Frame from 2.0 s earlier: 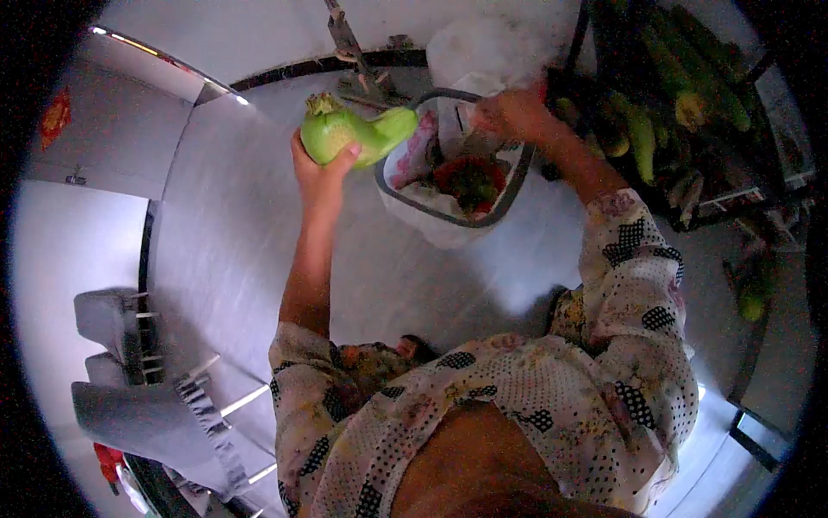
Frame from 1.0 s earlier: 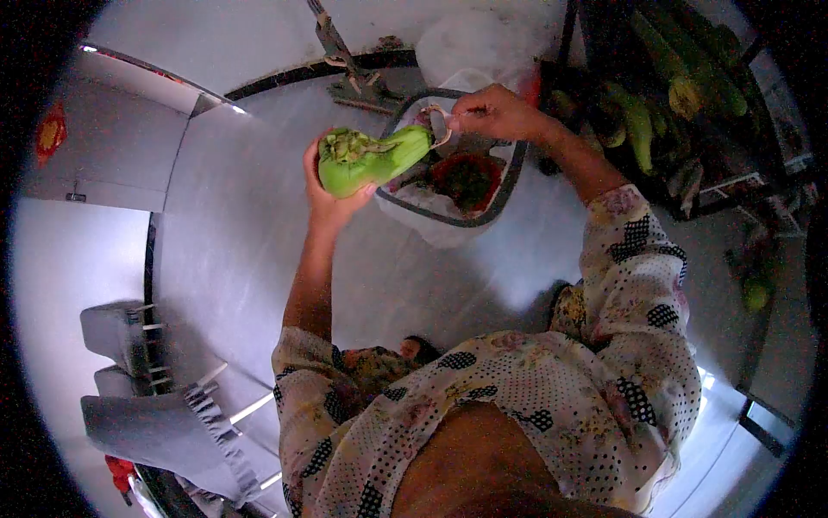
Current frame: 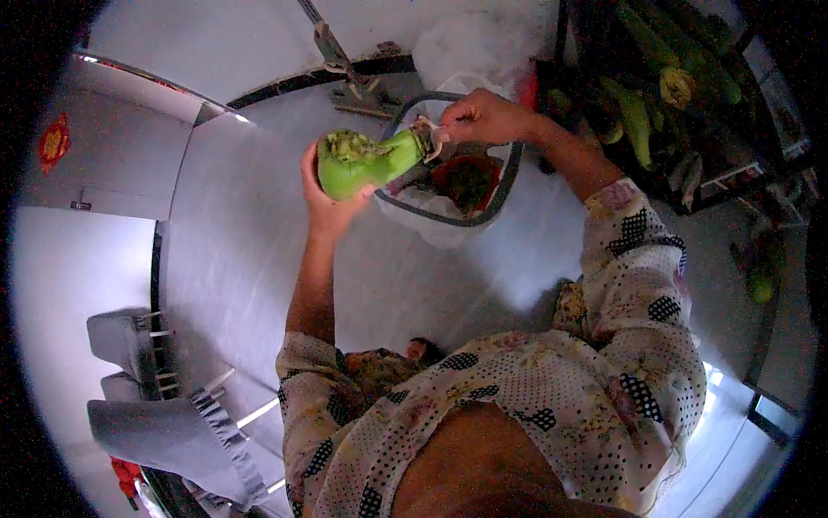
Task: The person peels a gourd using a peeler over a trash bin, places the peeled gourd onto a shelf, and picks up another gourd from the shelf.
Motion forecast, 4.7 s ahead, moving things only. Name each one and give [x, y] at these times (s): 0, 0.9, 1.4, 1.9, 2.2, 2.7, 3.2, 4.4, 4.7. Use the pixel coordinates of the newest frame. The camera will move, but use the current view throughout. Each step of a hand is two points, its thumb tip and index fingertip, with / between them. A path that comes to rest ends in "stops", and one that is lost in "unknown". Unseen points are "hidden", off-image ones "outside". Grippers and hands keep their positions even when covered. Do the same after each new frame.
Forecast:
curved green gourd: [365, 163] [349, 167] [350, 167] [337, 160] [350, 162] [379, 102] hidden [504, 126] [430, 135]
pale pink peeler: [435, 136] [421, 135] [422, 129] [448, 128] [446, 131] [426, 126] hidden [496, 87] [418, 73]
left hand: [371, 183]/[320, 141] [321, 171]/[322, 153] [312, 167]/[326, 150] [293, 169]/[325, 139] [306, 166]/[336, 144] [354, 117]/[352, 103] [306, 477]/[239, 315] [584, 436]/[627, 360] [337, 137]/[314, 111]
right hand: [447, 133]/[451, 133] [435, 139]/[436, 131] [437, 135]/[439, 128] [452, 128]/[460, 124] [456, 122]/[465, 120] [423, 66]/[411, 83] [475, 74]/[442, 89] [523, 83]/[496, 92] [431, 93]/[436, 80]

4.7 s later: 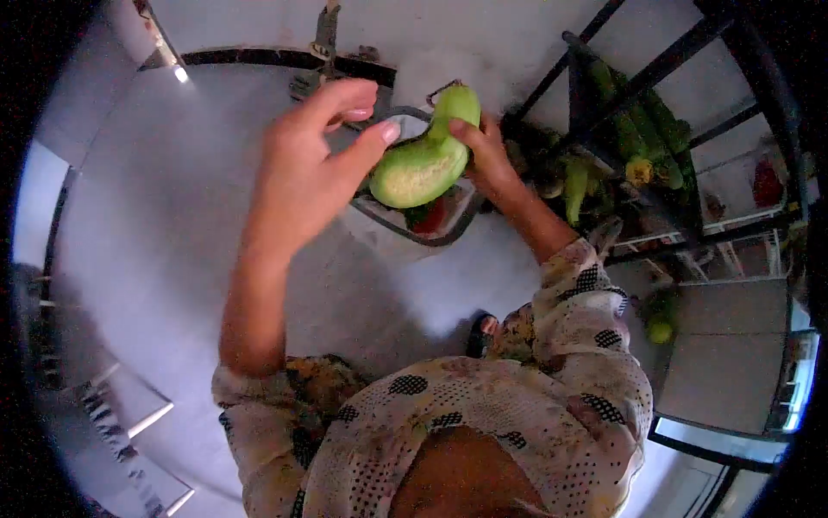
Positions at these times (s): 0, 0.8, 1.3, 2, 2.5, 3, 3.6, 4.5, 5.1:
curved green gourd: [428, 159] [390, 140] [380, 118] [378, 121] [398, 121] [406, 115] [404, 118] [398, 110] [439, 131]
pale pink peeler: [442, 93] [481, 83] [474, 88] [456, 143] [465, 134] [457, 91] [456, 144] [468, 185] [483, 133]
left hand: [398, 133]/[371, 88] [368, 109]/[389, 111] [352, 103]/[365, 92] [416, 142]/[395, 116] [405, 154]/[392, 118] [407, 144]/[390, 111] [403, 146]/[394, 119] [387, 136]/[386, 109] [438, 165]/[422, 128]
right hand: [454, 120]/[450, 106] [496, 93]/[479, 91] [487, 119]/[473, 106] [456, 137]/[433, 139] [490, 136]/[477, 108] [483, 117]/[472, 88] [484, 165]/[471, 140] [489, 181]/[471, 192] [506, 150]/[495, 128]

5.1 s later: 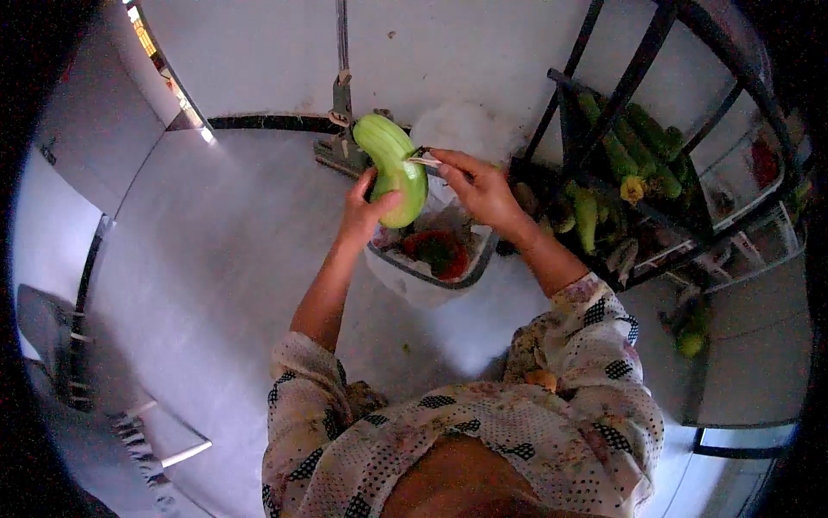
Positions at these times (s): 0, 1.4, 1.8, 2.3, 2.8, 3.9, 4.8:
curved green gourd: [397, 167] [365, 153] [403, 180] [394, 166] [367, 166] [400, 189] [386, 178]
pale pink peeler: [423, 159] [415, 204] [432, 161] [430, 173] [420, 205] [430, 169] [426, 192]
left hand: [397, 194]/[387, 168] [364, 173]/[356, 154] [383, 198]/[395, 180] [383, 181]/[389, 168] [342, 172]/[369, 164] [383, 209]/[399, 183] [377, 182]/[382, 173]
right hand: [443, 169]/[435, 153] [433, 209]/[425, 198] [451, 172]/[444, 161] [448, 186]/[441, 174] [438, 207]/[431, 205] [447, 180]/[437, 175] [438, 199]/[432, 192]

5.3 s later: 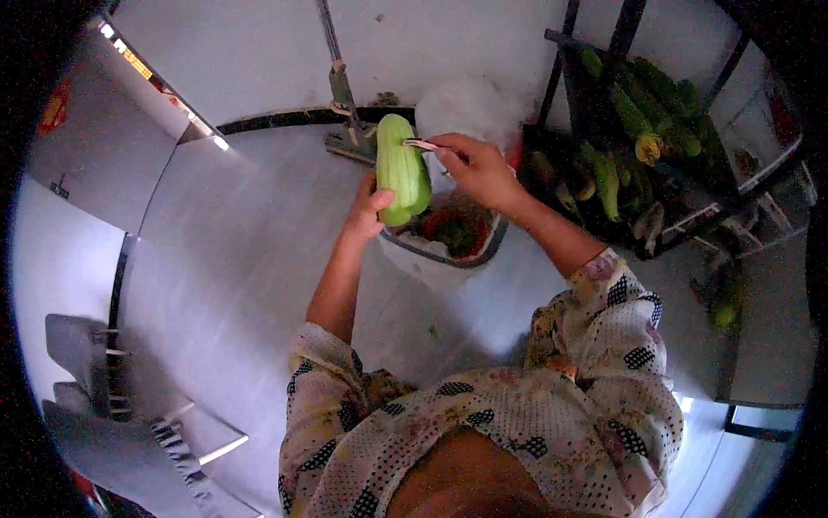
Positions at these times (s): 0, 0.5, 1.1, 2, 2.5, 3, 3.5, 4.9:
curved green gourd: [401, 170] [385, 159] [409, 171] [408, 178] [369, 169] [365, 164] [396, 177] [383, 168]
pale pink peeler: [419, 144] [409, 198] [425, 145] [431, 151] [414, 180] [404, 192] [430, 144] [414, 190]
left hand: [386, 192]/[399, 166] [374, 165]/[382, 156] [393, 187]/[400, 168] [383, 168]/[407, 163] [339, 164]/[370, 145] [333, 161]/[357, 139] [363, 166]/[395, 155] [367, 170]/[382, 159]
right hand: [442, 152]/[437, 144] [433, 199]/[431, 193] [444, 162]/[441, 147] [441, 159]/[440, 159] [434, 186]/[430, 179] [428, 197]/[421, 186] [444, 156]/[438, 149] [436, 193]/[432, 181]

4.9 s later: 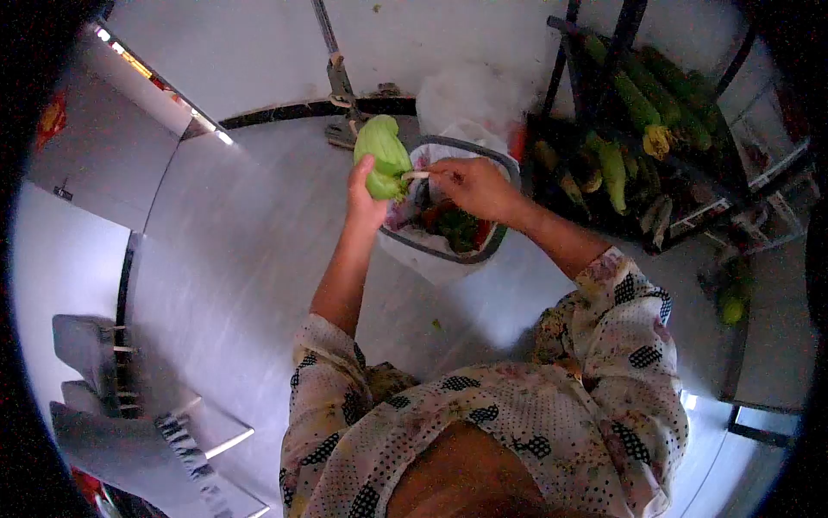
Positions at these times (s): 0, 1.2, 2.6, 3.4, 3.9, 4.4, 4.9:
curved green gourd: [383, 155] [389, 149] [365, 145] [344, 141] [346, 144] [360, 144] [410, 144]
pale pink peeler: [414, 176] [407, 148] [432, 160] [400, 169] [398, 186] [403, 159] [444, 158]
left hand: [367, 158]/[382, 147] [357, 149]/[383, 135] [339, 143]/[359, 131] [305, 154]/[339, 118] [306, 156]/[342, 118] [320, 151]/[360, 115] [383, 149]/[408, 132]
right hand: [437, 179]/[433, 168] [431, 161]/[426, 139] [438, 168]/[432, 152] [425, 179]/[416, 164] [423, 200]/[414, 181] [428, 175]/[417, 150] [466, 167]/[460, 146]

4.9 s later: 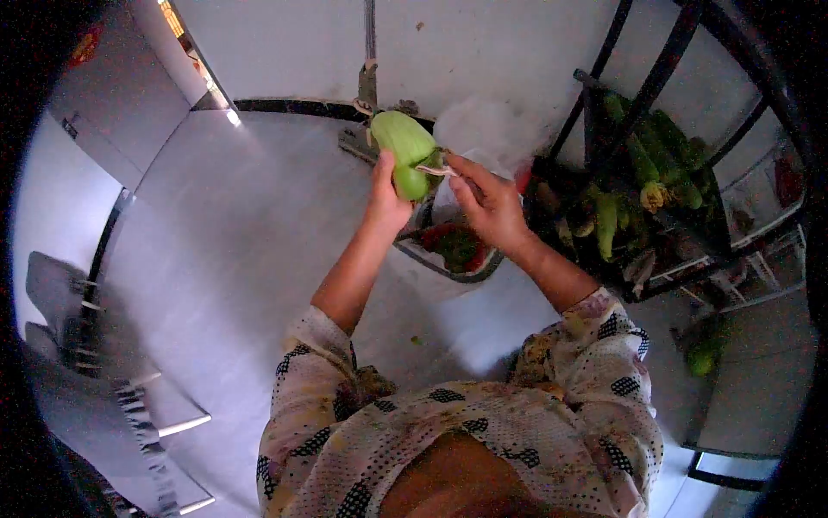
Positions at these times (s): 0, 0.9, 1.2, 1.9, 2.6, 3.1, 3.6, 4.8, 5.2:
curved green gourd: [405, 150] [359, 137] [349, 133] [350, 124] [363, 131] [357, 123] [385, 122] [382, 132] [359, 134]
pale pink peeler: [435, 167] [396, 173] [407, 156] [378, 192] [412, 156] [394, 186] [425, 127] [411, 177] [429, 190]
left hand: [376, 150]/[405, 138] [318, 139]/[356, 116] [320, 134]/[352, 115] [342, 126]/[350, 118] [358, 133]/[364, 124] [348, 123]/[365, 115] [378, 129]/[384, 117] [365, 129]/[387, 124] [341, 134]/[365, 125]
right hand: [455, 181]/[453, 158] [411, 186]/[407, 172] [421, 174]/[419, 161] [396, 205]/[392, 193] [427, 173]/[425, 158] [415, 201]/[411, 185] [442, 144]/[443, 131] [431, 185]/[432, 179] [444, 187]/[437, 196]

